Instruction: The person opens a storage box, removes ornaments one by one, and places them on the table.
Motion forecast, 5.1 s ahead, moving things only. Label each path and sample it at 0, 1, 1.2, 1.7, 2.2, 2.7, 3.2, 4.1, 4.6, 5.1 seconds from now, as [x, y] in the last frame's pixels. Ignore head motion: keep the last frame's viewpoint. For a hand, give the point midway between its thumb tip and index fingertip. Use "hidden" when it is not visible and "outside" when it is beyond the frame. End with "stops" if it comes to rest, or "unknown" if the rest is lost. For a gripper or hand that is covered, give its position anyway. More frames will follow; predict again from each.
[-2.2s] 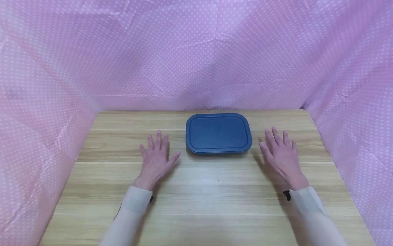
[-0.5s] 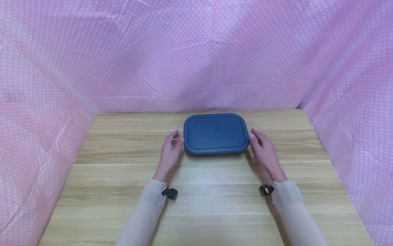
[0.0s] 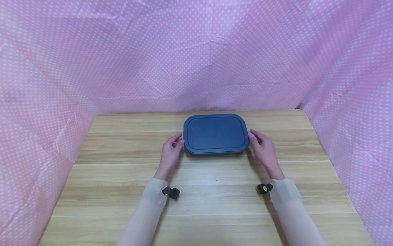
dark blue box lid: [216, 134] [216, 133] [216, 133] [217, 133] [216, 132] [216, 132] [209, 134] [170, 145] [151, 150] [138, 153]
left hand: [180, 138] [181, 138] [182, 138] [182, 137] [181, 136] [180, 136] [170, 139] [128, 148] [108, 154] [96, 159]
right hand: [251, 132] [248, 134] [249, 134] [250, 133] [250, 134] [251, 134] [245, 138] [205, 148] [185, 154] [172, 157]

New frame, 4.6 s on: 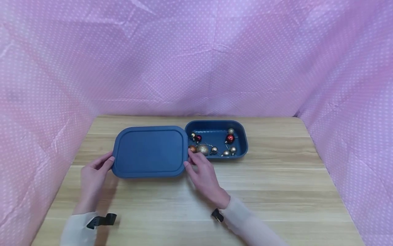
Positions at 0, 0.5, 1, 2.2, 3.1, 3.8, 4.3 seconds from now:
dark blue box lid: [150, 152] [138, 155] [133, 157] [135, 163] stops
left hand: [107, 155] [95, 160] [92, 161] [97, 165] [98, 168] [97, 168] [100, 159]
right hand: [185, 157] [171, 160] [165, 161] [163, 174] [164, 174] [164, 172] [165, 171]

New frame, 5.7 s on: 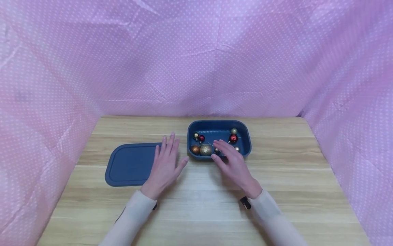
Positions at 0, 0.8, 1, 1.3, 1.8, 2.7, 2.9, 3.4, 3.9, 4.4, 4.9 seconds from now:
large glittery gold ball ornament: [206, 150] [206, 150] [206, 150] [206, 150] [205, 149] [209, 146] [211, 148] [217, 152] [223, 158] [227, 164] [230, 168]
left hand: [181, 149] [191, 142] unknown
right hand: [211, 151] [206, 144] [204, 145] [203, 146] [202, 149] [208, 147] [211, 148] [218, 153] [223, 159] [228, 167] [230, 171]

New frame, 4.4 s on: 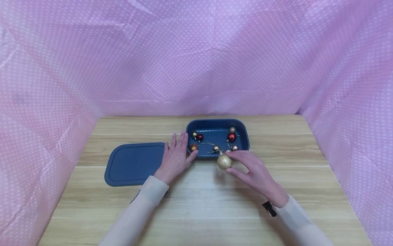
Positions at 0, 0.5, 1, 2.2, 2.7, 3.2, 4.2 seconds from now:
large glittery gold ball ornament: [225, 161] [227, 166] [227, 170] [225, 175] [225, 175] [220, 172] [220, 172]
right hand: [225, 164] [228, 169] [226, 172] [225, 176] [225, 176] [225, 171] [220, 147]

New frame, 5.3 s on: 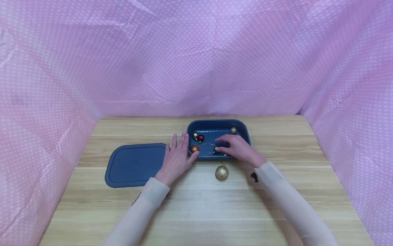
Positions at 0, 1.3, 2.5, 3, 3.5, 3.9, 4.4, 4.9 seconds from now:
small shiny gold ball ornament: [217, 150] [217, 149] [225, 147] [232, 150] [236, 155] [240, 161] [242, 165] [241, 167]
right hand: [215, 146] [214, 149] [224, 148] [232, 151] [236, 157] [240, 163] [242, 167] [242, 169]

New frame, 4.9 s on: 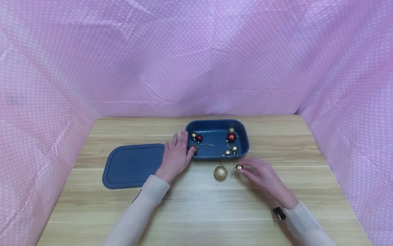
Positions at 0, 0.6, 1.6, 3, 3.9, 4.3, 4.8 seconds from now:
right hand: [240, 170] [236, 172] [234, 174] [237, 139] [223, 133] [221, 136] [223, 132]

